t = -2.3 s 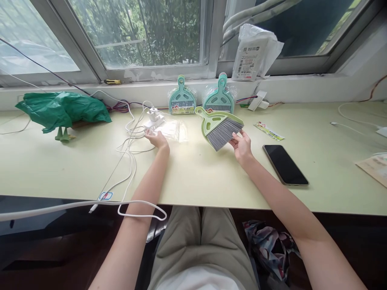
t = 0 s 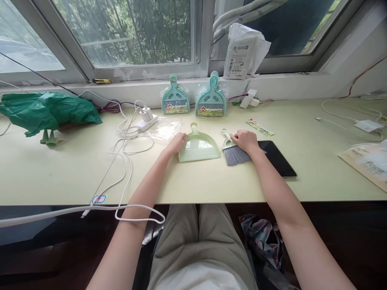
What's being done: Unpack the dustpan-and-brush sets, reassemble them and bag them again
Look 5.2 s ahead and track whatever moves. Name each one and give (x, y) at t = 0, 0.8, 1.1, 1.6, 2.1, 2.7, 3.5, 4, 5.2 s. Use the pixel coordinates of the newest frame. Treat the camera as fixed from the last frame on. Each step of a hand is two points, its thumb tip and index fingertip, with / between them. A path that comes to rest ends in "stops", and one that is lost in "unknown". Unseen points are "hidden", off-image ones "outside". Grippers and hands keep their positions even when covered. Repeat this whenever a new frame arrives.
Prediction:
light green dustpan: (198, 147) (193, 146) (193, 146) (193, 146) (195, 147) (199, 142) (222, 149) (222, 149) (217, 145)
green brush with grey bristles: (233, 150) (232, 147) (232, 147) (232, 147) (230, 148) (227, 147) (222, 147) (222, 148) (218, 145)
left hand: (186, 138)/(188, 140) (164, 122)/(169, 124) (160, 122)/(165, 124) (163, 123)/(168, 125) (184, 137)/(183, 139) (184, 141)/(183, 144) (202, 148)/(206, 142) (200, 145)/(203, 145) (198, 132)/(195, 118)
right hand: (230, 135)/(235, 142) (270, 118)/(260, 121) (270, 121)/(265, 123) (266, 117)/(260, 123) (226, 140)/(232, 142) (224, 136)/(226, 136) (212, 145)/(213, 144) (212, 145)/(212, 144) (212, 137)/(213, 137)

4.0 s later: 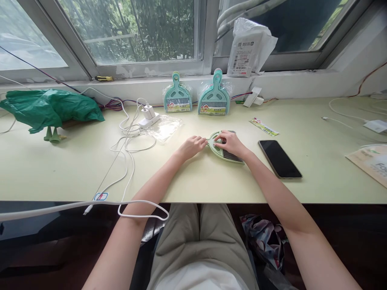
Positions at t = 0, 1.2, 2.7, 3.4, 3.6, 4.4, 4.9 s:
light green dustpan: (225, 148) (219, 144) (190, 127) (191, 128) (191, 128) (208, 133) (207, 131)
green brush with grey bristles: (225, 147) (221, 144) (192, 129) (192, 130) (192, 130) (208, 135) (208, 132)
colourful paper label strip: (264, 126) (264, 126) (222, 132) (221, 139) (221, 148) (213, 141) (213, 139)
left hand: (202, 144)/(206, 144) (201, 131)/(198, 116) (184, 130)/(181, 126) unknown
right hand: (215, 144)/(215, 143) (214, 136)/(216, 135) (235, 137)/(228, 135) (232, 139)/(230, 132) (227, 140)/(224, 133) (223, 131)/(226, 132) (227, 128)/(235, 122)

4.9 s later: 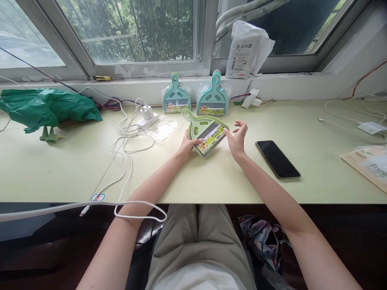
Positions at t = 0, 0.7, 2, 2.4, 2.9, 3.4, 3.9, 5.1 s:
clear plastic bag: (163, 129) (163, 129) (163, 128) (170, 130) (169, 128) (168, 129) (175, 127) (190, 101)
left hand: (203, 140)/(197, 127) (205, 139)/(196, 123) (172, 136)/(178, 126) (182, 135)/(189, 131) (178, 139)/(183, 136) (172, 139)/(177, 135) (174, 133)/(180, 125) (189, 125)/(176, 115)
right hand: (226, 129)/(233, 123) (214, 136)/(212, 134) (217, 134)/(216, 132) (216, 135)/(215, 133) (214, 138)/(213, 136) (215, 140)/(213, 137) (214, 138)/(213, 136) (213, 135)/(212, 132)

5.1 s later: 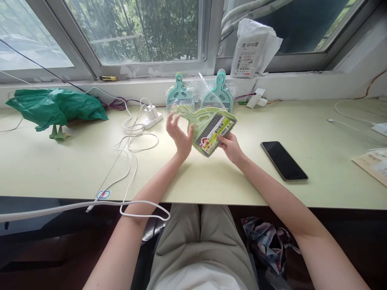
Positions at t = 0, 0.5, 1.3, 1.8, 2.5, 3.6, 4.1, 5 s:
light green dustpan: (210, 129) (216, 120) (219, 119) (219, 119) (223, 115) (220, 119) (219, 122) (216, 120)
green brush with grey bristles: (210, 130) (216, 122) (220, 122) (219, 122) (223, 118) (220, 121) (220, 125) (217, 123)
clear plastic bag: (195, 101) (204, 97) (213, 103) (215, 104) (220, 99) (218, 106) (219, 111) (217, 113)
colourful paper label strip: (216, 135) (222, 129) (224, 129) (224, 128) (228, 126) (223, 130) (222, 135) (220, 130)
left hand: (193, 124)/(180, 114) (194, 121)/(203, 124) (211, 133)/(210, 125) (210, 134)/(195, 120) (207, 128)/(205, 121) (212, 134)/(209, 132) (213, 136)/(210, 134) (211, 134)/(208, 129)
right hand: (217, 135)/(216, 132) (223, 130)/(222, 127) (225, 129)/(224, 125) (223, 130)/(223, 124) (226, 127)/(227, 121) (226, 129)/(226, 126) (238, 123)/(236, 124) (221, 133)/(222, 130)

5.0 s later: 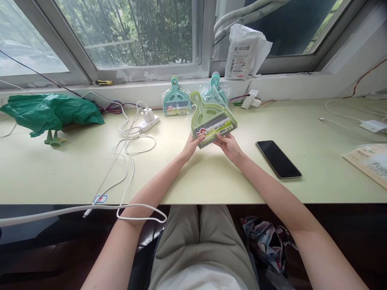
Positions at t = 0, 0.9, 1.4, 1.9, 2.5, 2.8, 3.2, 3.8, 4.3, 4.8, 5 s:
light green dustpan: (212, 122) (211, 123) (211, 121) (211, 121) (197, 122) (195, 122) (201, 129) (198, 133) stops
green brush with grey bristles: (212, 124) (212, 124) (211, 123) (211, 123) (197, 124) (196, 124) (201, 129) (198, 134) stops
clear plastic bag: (212, 114) (211, 118) (211, 119) (211, 120) (198, 126) (196, 126) (201, 132) (198, 134) stops
colourful paper label strip: (215, 131) (214, 131) (214, 131) (214, 130) (201, 131) (199, 130) (202, 136) stops
left hand: (207, 135)/(204, 130) (206, 137)/(208, 132) (205, 138)/(204, 131) (205, 138)/(203, 131) (191, 132)/(193, 130) (188, 131)/(189, 128) (193, 132)/(196, 131) (189, 137)/(193, 132) stops
right hand: (216, 134)/(217, 131) (215, 135)/(217, 131) (215, 135)/(216, 131) (215, 135)/(216, 132) (220, 135)/(216, 134) (220, 136)/(216, 122) (219, 137)/(212, 130) (213, 139)/(211, 134) (212, 141)/(211, 134) stops

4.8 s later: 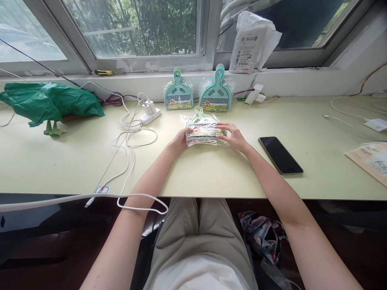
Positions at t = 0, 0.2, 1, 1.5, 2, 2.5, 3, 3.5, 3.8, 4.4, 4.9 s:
light green dustpan: (203, 129) (203, 128) (204, 128) (203, 125) (202, 125) (204, 127) (204, 128) (204, 126) (203, 124) (203, 122) (202, 120)
green brush with grey bristles: (203, 130) (203, 129) (204, 129) (203, 126) (202, 126) (204, 128) (204, 129) (204, 126) (203, 125) (203, 123) (202, 122)
clear plastic bag: (202, 130) (202, 130) (203, 130) (203, 128) (202, 127) (203, 129) (203, 129) (203, 127) (203, 125) (202, 124) (202, 122)
right hand: (215, 136)/(214, 128) (215, 138)/(213, 128) (216, 136)/(215, 128) (231, 126)/(222, 120) (220, 134)/(215, 132) (217, 135)/(212, 133) (215, 137)/(210, 133) (216, 136)/(210, 133) (217, 135)/(211, 131) (217, 135)/(210, 131) (220, 131)/(213, 126)

